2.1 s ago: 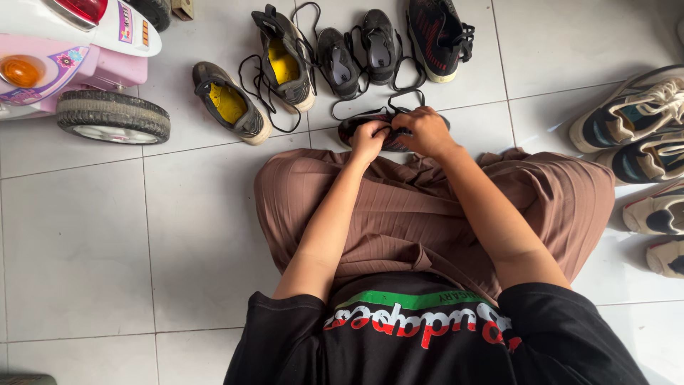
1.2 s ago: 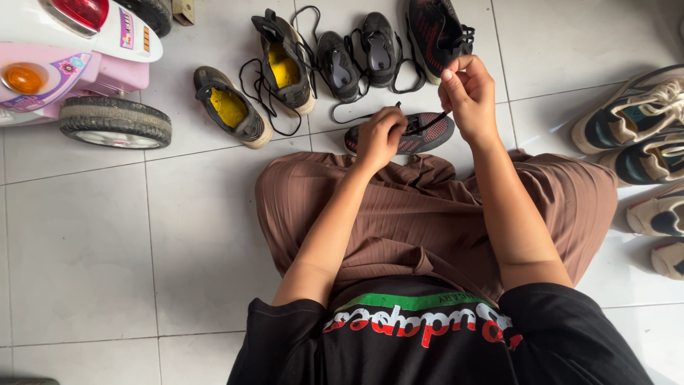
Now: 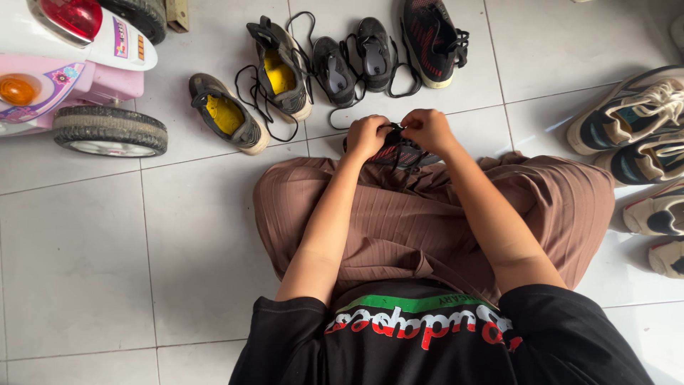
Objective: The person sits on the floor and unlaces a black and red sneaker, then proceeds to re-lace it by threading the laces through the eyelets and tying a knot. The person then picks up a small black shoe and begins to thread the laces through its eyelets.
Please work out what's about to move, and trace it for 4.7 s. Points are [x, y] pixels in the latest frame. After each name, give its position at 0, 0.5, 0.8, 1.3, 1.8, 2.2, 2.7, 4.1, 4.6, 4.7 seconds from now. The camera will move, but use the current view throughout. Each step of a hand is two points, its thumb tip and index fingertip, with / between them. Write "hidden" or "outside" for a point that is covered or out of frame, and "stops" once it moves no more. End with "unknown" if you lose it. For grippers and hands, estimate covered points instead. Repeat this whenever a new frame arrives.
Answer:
black and red sneaker: [395, 151] [397, 148] [396, 148] [394, 146] [391, 147] [395, 148] [397, 149] [406, 142] [403, 148] [403, 152]
black shoelace: [398, 137] [392, 127] [390, 127] [353, 127] [367, 130] [375, 123] [384, 112] [403, 123] [399, 131] [399, 132]
left hand: [391, 128]/[389, 125] [389, 129]/[390, 129] [389, 126]/[392, 127] [299, 102]/[293, 104] [360, 112]/[358, 116] [386, 112]/[389, 129] [388, 114]/[388, 119] [402, 147]/[393, 142] [390, 139]/[393, 137] [392, 140]/[394, 139]
right hand: [405, 134]/[404, 124] [398, 133]/[402, 121] [395, 136]/[398, 125] [411, 122]/[405, 120] [389, 126]/[397, 124] [392, 116]/[391, 120] [403, 109]/[386, 105] [427, 98]/[420, 84] [403, 118]/[401, 116] [402, 118]/[399, 119]

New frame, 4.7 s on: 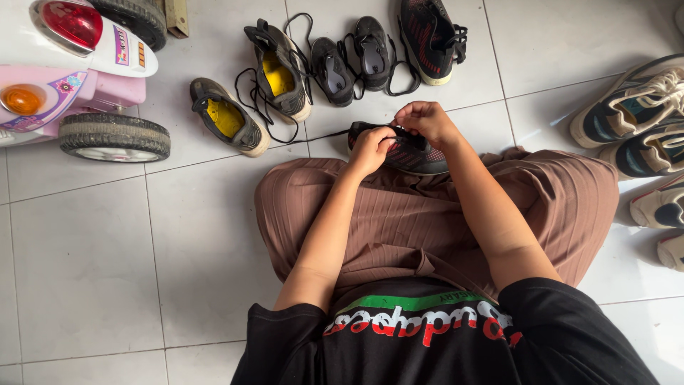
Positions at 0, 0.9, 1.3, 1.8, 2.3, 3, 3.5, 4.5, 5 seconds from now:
black and red sneaker: [402, 150] [400, 146] [398, 144] [398, 143] [389, 123] [400, 108] [401, 118] [395, 138] [395, 138]
black shoelace: [398, 130] [390, 127] [387, 126] [386, 125] [382, 123] [394, 114] [401, 124] [397, 122] [408, 101]
left hand: [391, 138]/[392, 137] [388, 134]/[388, 131] [387, 136]/[388, 132] [388, 135]/[388, 131] [383, 135]/[380, 132] [396, 134]/[393, 131] [400, 139]/[399, 136] [367, 124]/[362, 125] [418, 107]/[415, 110]
right hand: [400, 117]/[398, 117] [396, 125]/[393, 112] [392, 128]/[400, 124] [388, 116]/[393, 121] [391, 144]/[394, 144] [403, 135]/[404, 127] [421, 148]/[417, 136] [423, 119]/[431, 124] [414, 90]/[408, 81]

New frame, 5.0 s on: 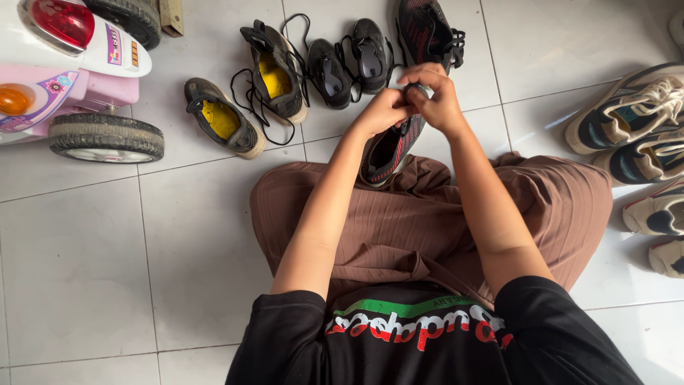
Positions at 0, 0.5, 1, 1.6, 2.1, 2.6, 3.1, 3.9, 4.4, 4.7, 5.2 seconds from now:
black shoelace: [406, 103] [410, 111] [409, 116] [423, 104] [407, 125] [400, 124] [402, 123] [405, 114] [394, 111] [391, 110] [400, 111]
left hand: [416, 108]/[413, 112] [395, 73]/[395, 100] [396, 103]/[403, 97] [400, 103]/[405, 96] [359, 109]/[361, 111] [377, 128]/[378, 122] [367, 113]/[377, 119] [404, 122]/[403, 124] [396, 105]/[397, 117] [390, 107]/[394, 104] [388, 113]/[389, 110]
right hand: [412, 92]/[406, 82] [412, 99]/[415, 86] [408, 123]/[405, 122] [404, 111]/[405, 99] [443, 138]/[450, 131] [407, 137]/[409, 129] [419, 116]/[420, 123] [404, 107]/[403, 104] [399, 113]/[402, 109] [404, 124]/[404, 120] [398, 116]/[392, 101]

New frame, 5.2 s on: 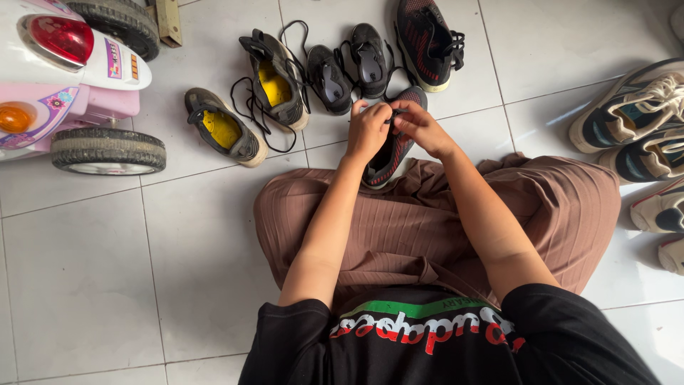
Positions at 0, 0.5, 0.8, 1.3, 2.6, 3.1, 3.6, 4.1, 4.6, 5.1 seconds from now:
black and red sneaker: [393, 143] [393, 143] [393, 143] [395, 127] [428, 85] [591, 30] [654, 58] [583, 61] stops
black and red sneaker: [424, 43] [424, 43] [424, 43] [424, 43] [424, 43] [424, 43] [424, 43] [415, 43] [430, 68] [423, 83]
black shoelace: [393, 118] [393, 119] [394, 124] [597, 53] stops
left hand: [386, 119]/[387, 116] [392, 123]/[381, 123] [367, 125]/[359, 129] [384, 138]/[386, 133] [398, 120]/[408, 115] [516, 60]/[532, 60] [575, 87]/[580, 83] [489, 188]/[494, 183] [447, 142]/[453, 137] [460, 180]/[462, 174]
right hand: [396, 121]/[389, 107] [405, 119]/[404, 117] [419, 123]/[416, 122] [386, 150]/[403, 154] [412, 140]/[419, 125] [532, 93]/[522, 105] [585, 93]/[597, 98] [430, 88]/[426, 63] [420, 104]/[425, 93] [412, 106]/[418, 96]

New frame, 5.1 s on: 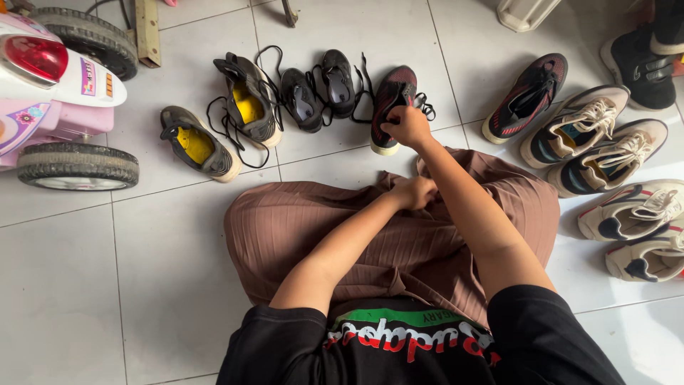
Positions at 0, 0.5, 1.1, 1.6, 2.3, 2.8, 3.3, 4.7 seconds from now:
black and red sneaker: [393, 108] [383, 135] [381, 141] [371, 141] [375, 141] [375, 141] [375, 141] [376, 148]
black shoelace: [424, 107] [424, 107] [424, 107] [400, 136] [471, 87] [444, 115] [449, 99] [460, 129]
left hand: [431, 198]/[432, 193] [407, 200]/[403, 208] [370, 153]/[369, 150] [360, 150]/[362, 148] [390, 129]/[390, 141] [383, 121]/[382, 130] [346, 126]/[339, 140] [377, 133]/[378, 134]
right hand: [384, 128]/[389, 119] [386, 156]/[374, 150] [392, 168]/[392, 165] [398, 138]/[391, 138] [575, 61]/[559, 52] [455, 104]/[469, 79] [490, 83]/[485, 87] [400, 130]/[401, 126]

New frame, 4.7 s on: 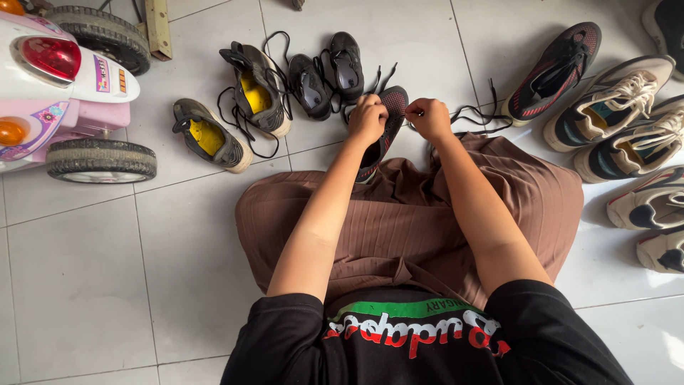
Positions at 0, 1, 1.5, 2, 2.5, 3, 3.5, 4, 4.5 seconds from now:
left hand: [383, 119]/[384, 120] [391, 121]/[392, 119] [382, 109]/[379, 107] [383, 139]/[377, 110] [376, 122]/[380, 118] [378, 120]/[384, 115] [384, 123]/[383, 120] [377, 103]/[377, 105] [267, 71]/[265, 67]
right hand: [407, 115]/[408, 111] [404, 122]/[403, 117] [392, 123]/[394, 115] [388, 108]/[386, 107] [393, 113]/[392, 107] [393, 124]/[393, 123] [395, 120]/[394, 118] [396, 133]/[393, 108] [396, 137]/[391, 111]

